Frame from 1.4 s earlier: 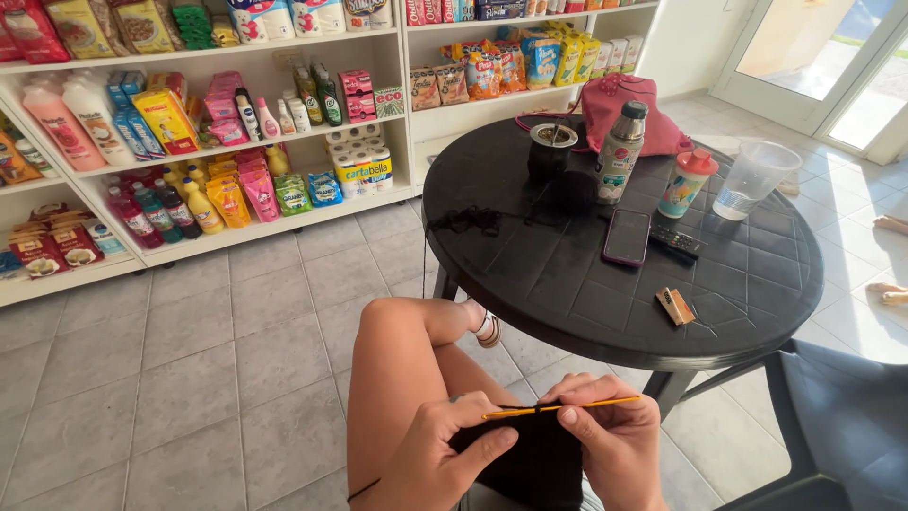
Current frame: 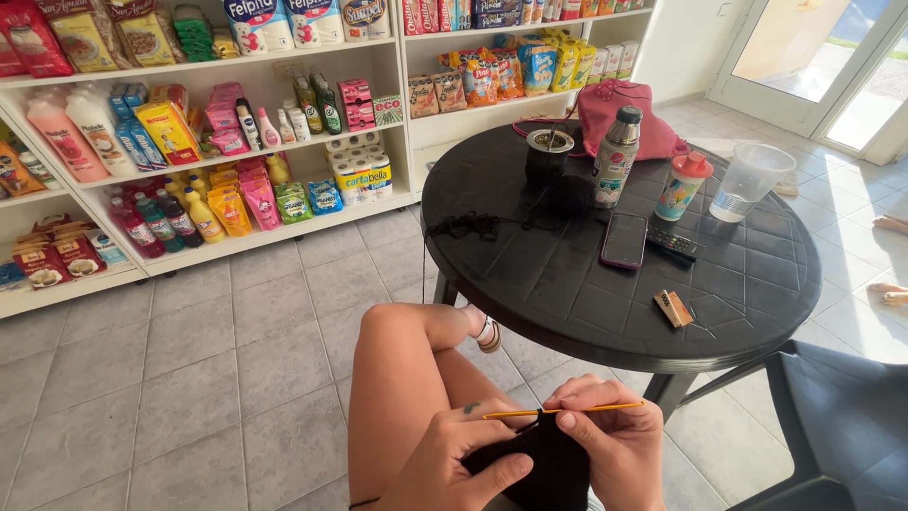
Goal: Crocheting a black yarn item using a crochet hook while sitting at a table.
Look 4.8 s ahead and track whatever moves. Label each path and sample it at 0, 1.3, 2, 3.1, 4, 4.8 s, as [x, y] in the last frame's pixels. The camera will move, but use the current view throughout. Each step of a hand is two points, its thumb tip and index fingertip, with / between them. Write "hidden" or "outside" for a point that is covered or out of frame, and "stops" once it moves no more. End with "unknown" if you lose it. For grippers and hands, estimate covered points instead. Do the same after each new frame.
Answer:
orange crochet hook: [563, 410] [634, 407] [551, 426] [604, 435] [595, 431] [606, 413]
black crocheted piece: [539, 463] [546, 458] [530, 454] [544, 476] [550, 474] [535, 484]
left hand: [533, 460]/[539, 450] [528, 426]/[545, 406] [538, 435]/[539, 419] [539, 454]/[546, 439] [544, 458]/[555, 417] [539, 496]/[552, 492]
right hand: [558, 415]/[567, 412] [628, 404]/[651, 402] [561, 438]/[567, 447] [611, 436]/[623, 433] [600, 439]/[617, 436] [612, 399]/[619, 401]

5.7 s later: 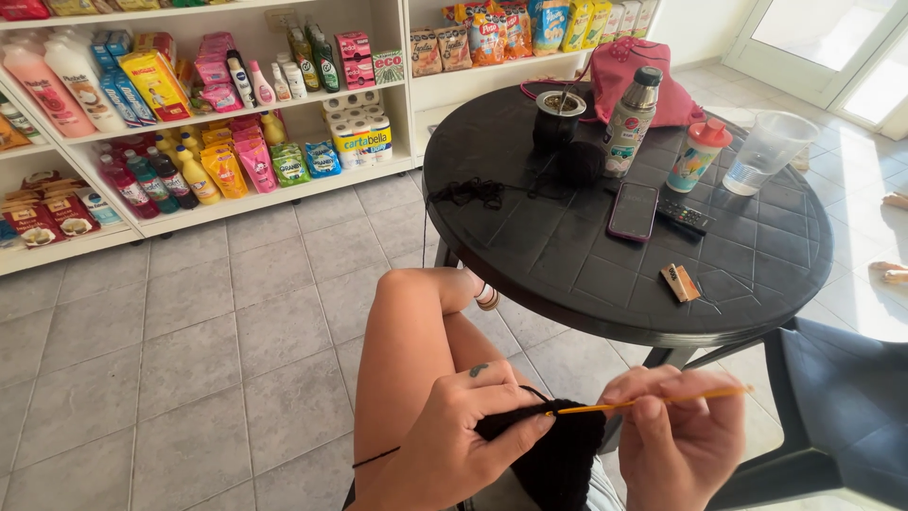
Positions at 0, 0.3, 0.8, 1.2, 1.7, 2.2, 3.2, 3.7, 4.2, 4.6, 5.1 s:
orange crochet hook: [650, 400] [651, 435] [627, 444] [589, 444] [623, 413] [619, 405] [617, 412] [590, 390] [602, 382] [608, 433] [551, 405]
black crocheted piece: [550, 454] [555, 445] [554, 432] [550, 427] [562, 442] [561, 455] [553, 469] [519, 472] [524, 439] [526, 424] [536, 415]
left hand: [552, 417]/[556, 408] [551, 411]/[554, 401] [551, 408]/[555, 387] [550, 406]/[549, 394] [557, 421]/[549, 432] [557, 429]/[562, 429] [549, 458]/[547, 457] [522, 473]/[520, 470] [533, 416]/[530, 408] [535, 402]/[524, 395] [543, 403]/[543, 393]
right hand: [647, 398]/[667, 396] [644, 428]/[679, 433] [621, 447]/[654, 460] [572, 439]/[575, 446] [618, 421]/[642, 419] [630, 403]/[640, 400] [624, 416]/[637, 409] [596, 377]/[606, 378] [601, 377]/[613, 380] [600, 432]/[602, 442] [551, 421]/[562, 427]

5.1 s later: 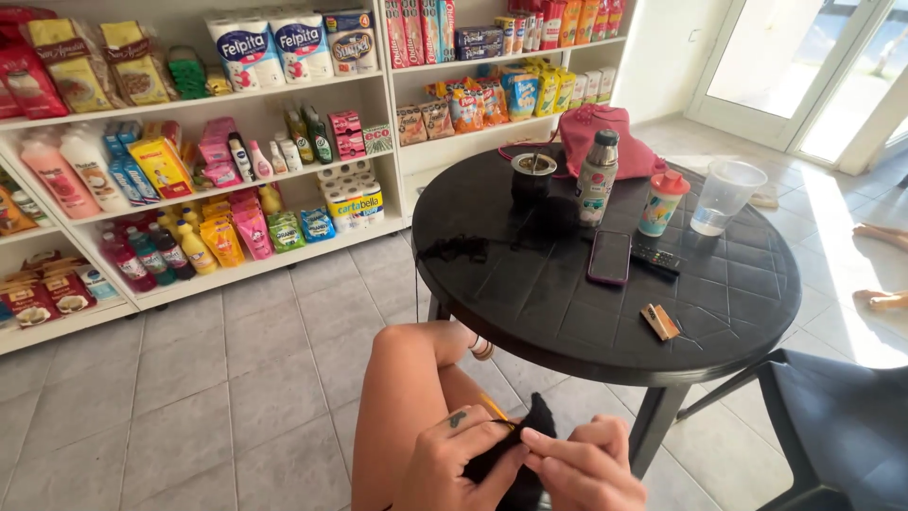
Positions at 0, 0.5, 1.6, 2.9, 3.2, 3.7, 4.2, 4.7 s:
orange crochet hook: [531, 443] [610, 459] [573, 451] [575, 397] [561, 410] [552, 414] [548, 401] [544, 395]
black crocheted piece: [518, 454] [527, 465] [545, 470] [544, 502] [545, 476] [527, 483] [522, 476] [518, 469]
left hand: [524, 441]/[522, 431] [516, 448]/[505, 464] [534, 457]/[541, 418] [539, 486]/[537, 497] [538, 445]/[518, 470] [482, 469]/[501, 451] [455, 438]/[445, 468] [446, 436]/[423, 471]
right hand: [532, 458]/[541, 463] [602, 458]/[622, 464] [571, 460]/[589, 459] [579, 380]/[585, 385] [569, 392]/[571, 410] [556, 411]/[563, 417] [552, 394]/[558, 398] [548, 385]/[556, 391]

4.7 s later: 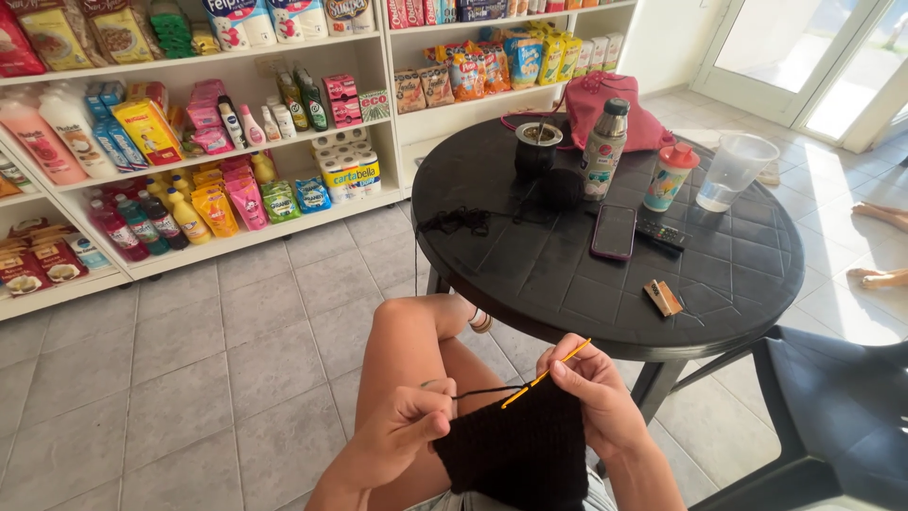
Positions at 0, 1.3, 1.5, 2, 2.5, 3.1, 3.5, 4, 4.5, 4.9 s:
orange crochet hook: [546, 373] [605, 384] [632, 404] [561, 430] [634, 416] [579, 456] [618, 425] [612, 418] [620, 411] [659, 454]
black crocheted piece: [519, 447] [543, 439] [544, 437] [532, 439] [547, 451] [547, 441] [561, 477] [562, 501] [568, 476] [572, 480]
left hand: [449, 414]/[424, 448] [526, 408]/[535, 404] [523, 407]/[533, 399] [532, 412]/[534, 395] [528, 423]/[531, 424] [538, 413]/[536, 407] [552, 460]/[550, 452] outside/[553, 504] [554, 453]/[552, 444] [555, 446]/[551, 435]
right hand: [552, 364]/[559, 370] [610, 379]/[621, 382] [630, 402]/[648, 402] [552, 429]/[563, 434] [638, 416]/[650, 416] [583, 454]/[583, 468] [625, 425]/[638, 425] [620, 400]/[625, 398] [630, 406]/[639, 403] [654, 453]/[686, 452]

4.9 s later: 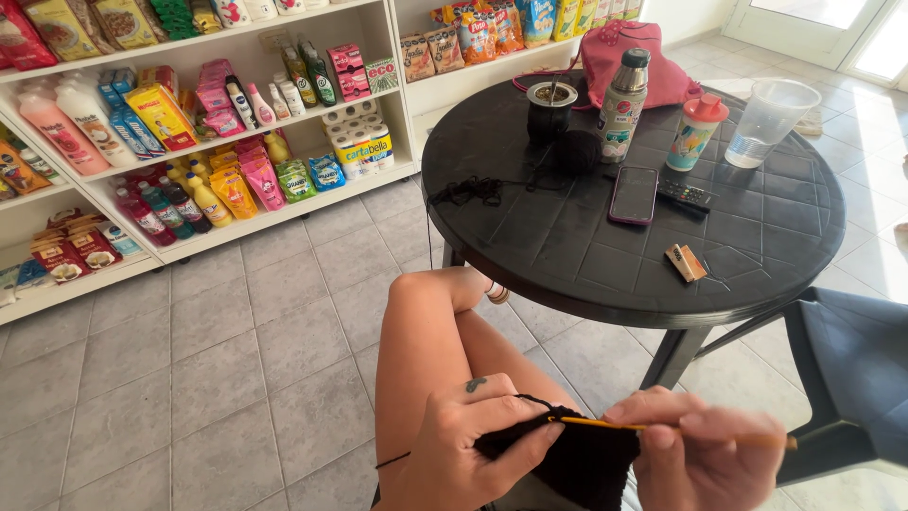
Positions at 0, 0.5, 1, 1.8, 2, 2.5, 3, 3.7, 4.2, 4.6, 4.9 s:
orange crochet hook: [667, 430] [572, 420] [641, 439] [604, 434] [567, 420] [608, 392] [608, 365] [586, 376] [648, 403] [646, 428] [582, 430]
black crocheted piece: [575, 457] [546, 439] [564, 439] [560, 431] [548, 425] [568, 448] [565, 458] [559, 444] [571, 445] [568, 437] [547, 435]
left hand: [557, 423]/[553, 412] [557, 410]/[552, 401] [547, 428]/[525, 452] [539, 402]/[532, 383] [546, 404]/[544, 384] [559, 436]/[549, 440] [557, 455]/[540, 469] [556, 428]/[556, 424] [560, 414]/[550, 414] [558, 400]/[547, 395] [560, 409]/[558, 394]
right hand: [661, 430]/[696, 428] [566, 425]/[581, 448] [637, 442]/[665, 440] [608, 445]/[619, 448] [569, 432]/[579, 441] [620, 388]/[628, 387] [617, 353]/[620, 356] [597, 361]/[604, 372] [651, 401]/[664, 397] [632, 430]/[641, 427] [588, 437]/[595, 437]

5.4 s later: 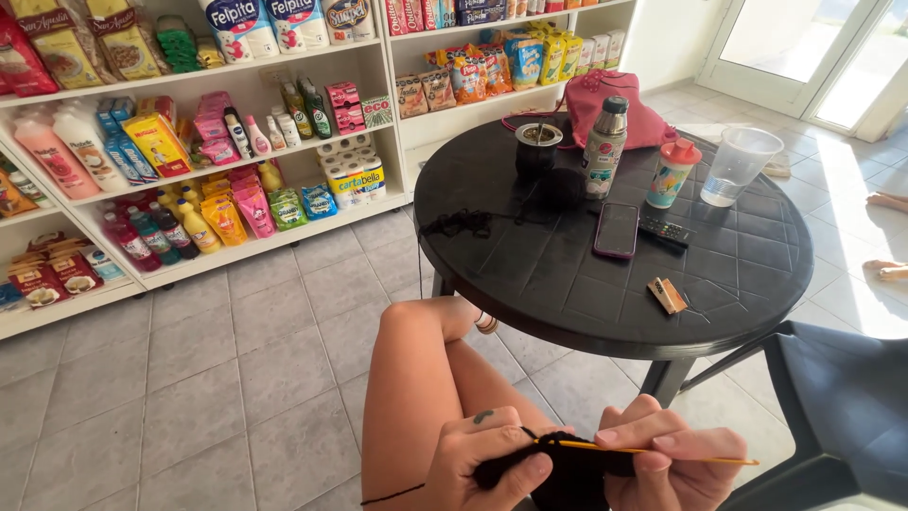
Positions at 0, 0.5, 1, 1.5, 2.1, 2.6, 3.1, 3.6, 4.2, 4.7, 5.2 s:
orange crochet hook: [650, 451] [638, 449] [570, 473] [607, 439] [616, 403] [587, 402] [638, 442] [563, 459] [616, 464] [622, 449] [560, 453]
black crocheted piece: [560, 473] [565, 483] [551, 476] [561, 475] [560, 484] [554, 486] [549, 475] [524, 455] [543, 470] [550, 471] [543, 458]
left hand: [551, 455]/[554, 455] [552, 449]/[559, 424] [553, 420]/[539, 435] [557, 459]/[563, 422] [555, 480]/[559, 475] [549, 469]/[549, 464] [541, 442]/[529, 437] [534, 423]/[520, 428] [535, 455]/[552, 428] [536, 451]/[546, 431] [542, 433]/[536, 418]
right hand: [652, 457]/[663, 451] [646, 453]/[654, 444] [573, 473]/[571, 466] [616, 444]/[628, 438] [626, 393]/[629, 394] [594, 383]/[601, 390] [635, 437]/[660, 434] [547, 454]/[572, 478] [622, 469]/[642, 470] [638, 447]/[648, 444] [566, 465]/[557, 453]

